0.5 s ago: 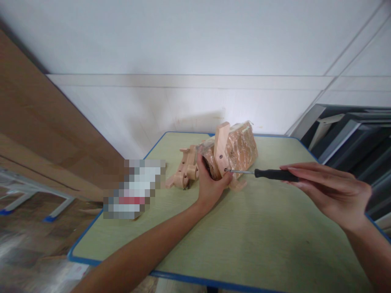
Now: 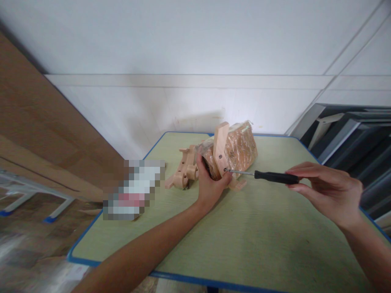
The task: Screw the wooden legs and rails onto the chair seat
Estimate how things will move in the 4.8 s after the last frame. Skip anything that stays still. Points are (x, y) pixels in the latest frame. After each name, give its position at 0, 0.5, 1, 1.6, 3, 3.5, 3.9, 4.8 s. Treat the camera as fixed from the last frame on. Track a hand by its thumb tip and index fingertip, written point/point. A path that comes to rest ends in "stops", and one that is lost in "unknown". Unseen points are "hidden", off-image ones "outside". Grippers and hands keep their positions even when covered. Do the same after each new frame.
black-handled screwdriver: (263, 175) (263, 179) (262, 175) (263, 178) (262, 189) (262, 188) stops
right hand: (288, 188)/(289, 176) (285, 189)/(292, 191) (284, 187)/(282, 177) (277, 192)/(272, 182) (265, 196)/(259, 191) (266, 195)/(265, 190) (267, 194)/(267, 185) (268, 194)/(263, 189)

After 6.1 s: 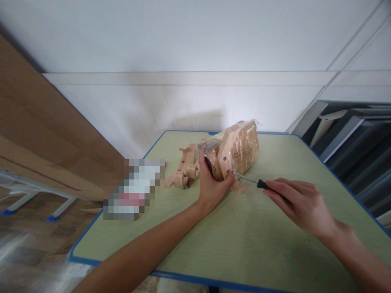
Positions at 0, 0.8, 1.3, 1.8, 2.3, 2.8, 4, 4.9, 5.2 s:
right hand: (267, 193)/(265, 188) (269, 189)/(265, 185) (271, 194)/(265, 182) (269, 194)/(264, 184) (266, 186)/(264, 184) (264, 189)/(272, 182) (274, 190)/(273, 181) (277, 191)/(277, 183) (279, 191)/(287, 181)

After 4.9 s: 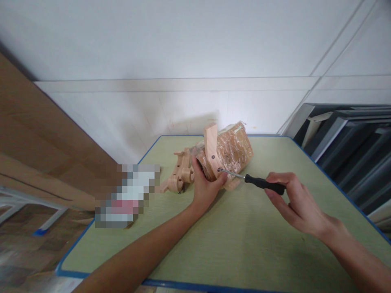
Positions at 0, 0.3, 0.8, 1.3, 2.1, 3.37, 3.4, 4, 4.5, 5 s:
right hand: (268, 191)/(268, 184) (270, 191)/(277, 181) (270, 187)/(280, 184) (272, 187)/(280, 187) (277, 193)/(281, 186) (277, 195)/(274, 182) (277, 195)/(274, 183) (275, 191)/(276, 183) (274, 190)/(279, 190) (273, 187)/(266, 177)

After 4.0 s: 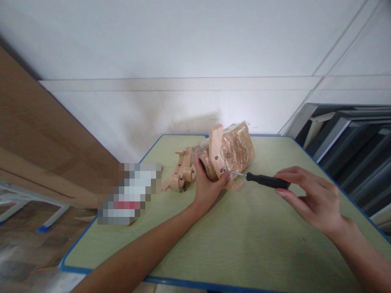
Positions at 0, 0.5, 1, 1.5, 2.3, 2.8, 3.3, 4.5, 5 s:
right hand: (276, 190)/(277, 183) (276, 189)/(281, 190) (274, 187)/(268, 177) (275, 189)/(267, 182) (278, 189)/(266, 176) (274, 189)/(273, 179) (271, 193)/(276, 182) (282, 189)/(273, 177) (279, 190)/(274, 177)

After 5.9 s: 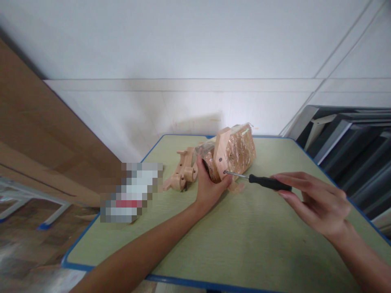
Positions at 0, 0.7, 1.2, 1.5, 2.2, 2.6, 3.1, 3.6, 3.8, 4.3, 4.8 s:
right hand: (279, 193)/(277, 180) (279, 196)/(271, 189) (277, 196)/(274, 184) (275, 195)/(276, 185) (277, 191)/(273, 183) (280, 193)/(271, 187) (275, 195)/(273, 183) (275, 194)/(275, 183) (276, 192)/(273, 182) (275, 194)/(273, 184) (276, 187)/(271, 176)

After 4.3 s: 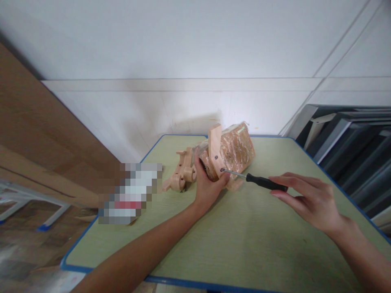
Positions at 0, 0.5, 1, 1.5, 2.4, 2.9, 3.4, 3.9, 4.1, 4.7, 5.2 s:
right hand: (274, 194)/(273, 184) (276, 187)/(270, 176) (277, 187)/(273, 177) (272, 188)/(270, 176) (277, 185)/(275, 174) (274, 187)/(275, 178) (276, 186)/(272, 178) (273, 187)/(270, 178) (274, 187)/(269, 177) (273, 189)/(275, 179) (273, 188)/(276, 185)

